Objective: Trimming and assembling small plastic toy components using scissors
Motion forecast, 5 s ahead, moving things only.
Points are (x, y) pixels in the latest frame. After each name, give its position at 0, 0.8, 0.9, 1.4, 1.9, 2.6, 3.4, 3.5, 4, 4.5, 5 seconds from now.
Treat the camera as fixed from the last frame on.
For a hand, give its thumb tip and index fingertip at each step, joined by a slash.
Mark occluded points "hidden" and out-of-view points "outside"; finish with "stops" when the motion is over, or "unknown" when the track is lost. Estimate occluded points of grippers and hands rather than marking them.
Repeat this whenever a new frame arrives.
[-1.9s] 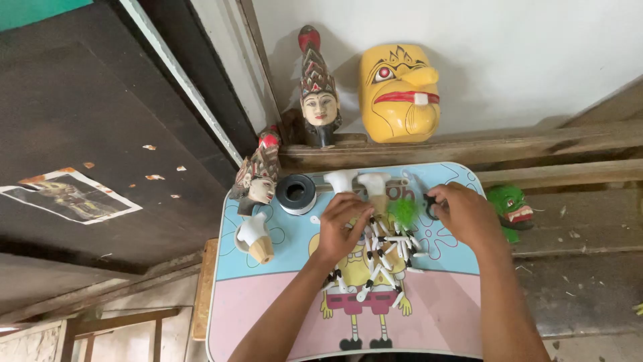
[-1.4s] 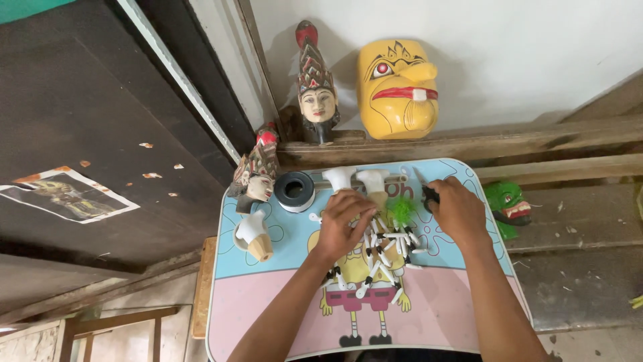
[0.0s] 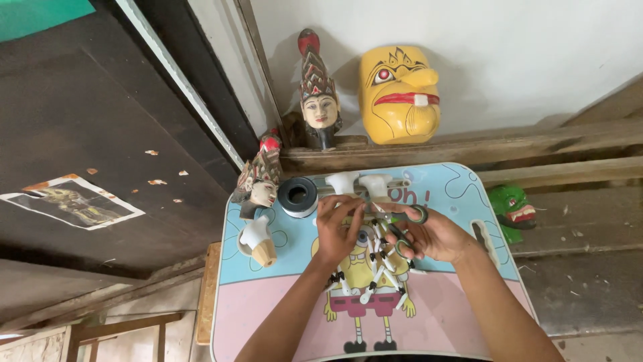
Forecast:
black-handled scissors: (396, 223) (392, 236) (391, 238) (388, 225) (393, 238) (387, 218) (384, 224) (384, 221) (383, 223) (385, 212) (390, 212)
green fibre tuft: (396, 214) (396, 214) (396, 214) (396, 214) (393, 225) (386, 209) (388, 209) (390, 207) (390, 208) (381, 217) (374, 216)
right hand: (409, 208)/(378, 208) (398, 231)/(373, 238) (398, 237)/(376, 246) (393, 217)/(369, 224) (397, 238)/(377, 225) (398, 214)/(373, 198) (392, 222)/(377, 190) (393, 218)/(377, 187) (392, 220)/(375, 188) (393, 212)/(377, 193) (394, 214)/(375, 211)

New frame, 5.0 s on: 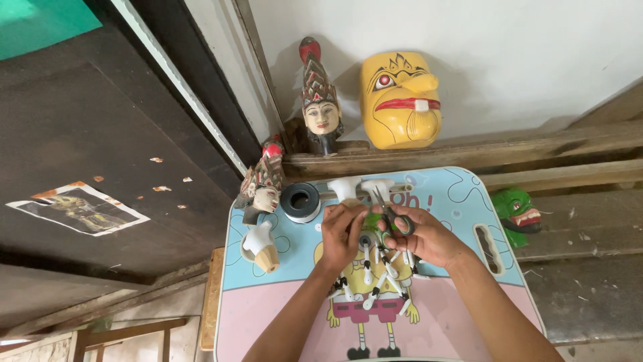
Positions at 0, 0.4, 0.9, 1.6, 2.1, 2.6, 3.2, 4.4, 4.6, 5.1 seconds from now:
black-handled scissors: (392, 217) (391, 218) (389, 221) (402, 217) (399, 222) (405, 217) (410, 214) (423, 205) stops
green fibre tuft: (373, 222) (372, 225) (371, 224) (382, 222) (383, 227) (390, 218) (394, 212) (412, 208) stops
left hand: (364, 211)/(369, 208) (363, 211)/(370, 210) (362, 209)/(369, 208) (356, 208)/(365, 208) (344, 205)/(352, 206) (381, 221)/(370, 227) (362, 212)/(357, 227) (370, 220)/(365, 216) (354, 214)/(357, 215) (356, 209)/(356, 209)
right hand: (396, 219)/(377, 215) (395, 223)/(380, 225) (389, 236)/(374, 225) (380, 230)/(394, 213) (388, 229)/(397, 217) (396, 227)/(403, 208) (404, 221)/(404, 207) (418, 210)/(418, 195) (418, 210)/(418, 194) (411, 218)/(415, 196)

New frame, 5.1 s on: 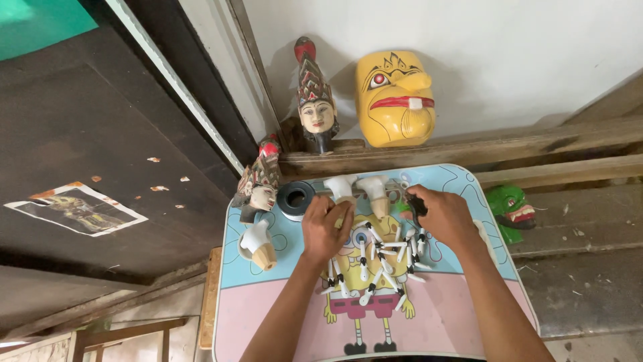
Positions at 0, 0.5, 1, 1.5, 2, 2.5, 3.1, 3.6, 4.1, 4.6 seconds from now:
black-handled scissors: (414, 203) (409, 207) (404, 212) (412, 205) (400, 239) (399, 232) (396, 227) stops
green fibre tuft: (403, 207) (397, 204) (389, 209) stops
left hand: (351, 206)/(351, 206) (376, 220)/(374, 205) (375, 218)/(379, 216) (369, 214)/(369, 213) (370, 213)/(371, 211) (373, 216)/(374, 215) (374, 217)/(379, 215) stops
right hand: (406, 214)/(410, 192) (403, 211)/(403, 196) (396, 214)/(398, 201) (392, 221)/(403, 196) (385, 235)/(389, 251) (385, 222)/(388, 242) (386, 228)/(387, 237) stops

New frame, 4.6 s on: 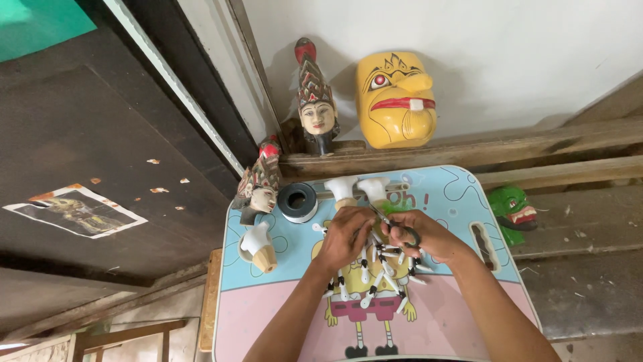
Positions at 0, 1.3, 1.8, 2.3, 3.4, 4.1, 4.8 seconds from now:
black-handled scissors: (396, 227) (408, 211) (403, 212) (432, 196) (397, 208) (395, 200) (405, 205)
left hand: (373, 220)/(378, 222) (369, 214)/(374, 212) (378, 222)/(382, 218) (362, 214)/(367, 214) (394, 244)/(395, 245) (385, 236)/(391, 235) (369, 218)/(369, 215)
right hand: (388, 230)/(384, 235) (386, 213)/(397, 201) (382, 219)/(391, 207) (411, 198)/(423, 189) (385, 217)/(397, 195) (395, 215)/(400, 185) (405, 217)/(405, 207)

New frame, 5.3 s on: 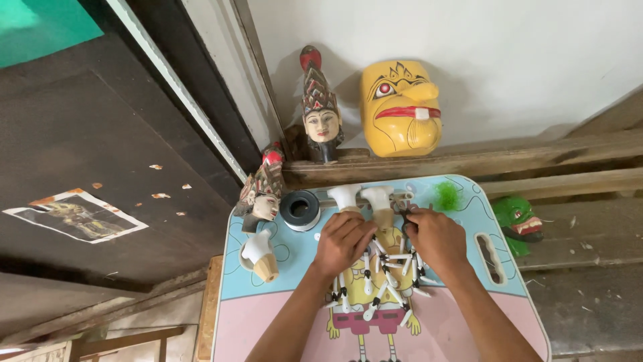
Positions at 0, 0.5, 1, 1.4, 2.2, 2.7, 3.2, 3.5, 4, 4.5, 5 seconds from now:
left hand: (374, 228)/(373, 227) (374, 229)/(373, 227) (373, 230)/(376, 229) (370, 228)/(372, 226) (353, 214)/(355, 213) (353, 222)/(354, 223) (337, 210)/(342, 205) (335, 213)/(332, 212) (329, 222)/(327, 217) (330, 219)/(331, 212) (327, 222)/(328, 219)
right hand: (409, 228)/(407, 222) (410, 214)/(399, 203) (383, 228)/(376, 223) (396, 218)/(387, 218) (425, 197)/(420, 198) (414, 204)/(409, 202) (404, 246)/(401, 247) (399, 249)/(403, 249) (396, 251)/(403, 250) (395, 246)/(399, 243) (394, 246)/(400, 241)

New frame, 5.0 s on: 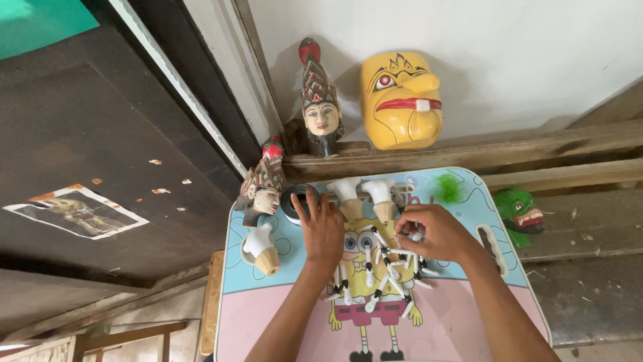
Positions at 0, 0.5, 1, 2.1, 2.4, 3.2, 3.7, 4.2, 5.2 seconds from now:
black spool of white thread: (296, 203) (295, 205) (298, 202) (311, 206) (311, 206) (312, 206) (311, 201) (308, 196) (298, 210)
left hand: (328, 217)/(328, 213) (337, 212)/(328, 206) (337, 200)/(341, 201) (357, 214)/(363, 211) (358, 217)/(365, 212) (355, 212)/(356, 209) (349, 210)/(350, 205) (356, 213)/(348, 212) (354, 208)/(342, 208)
right hand: (395, 239)/(401, 234) (398, 241)/(400, 234) (395, 219)/(395, 218) (383, 213)/(375, 209) (378, 221)/(378, 201) (390, 210)/(384, 207) (397, 206)/(390, 204) (399, 201)/(394, 199) (419, 190)/(413, 189)

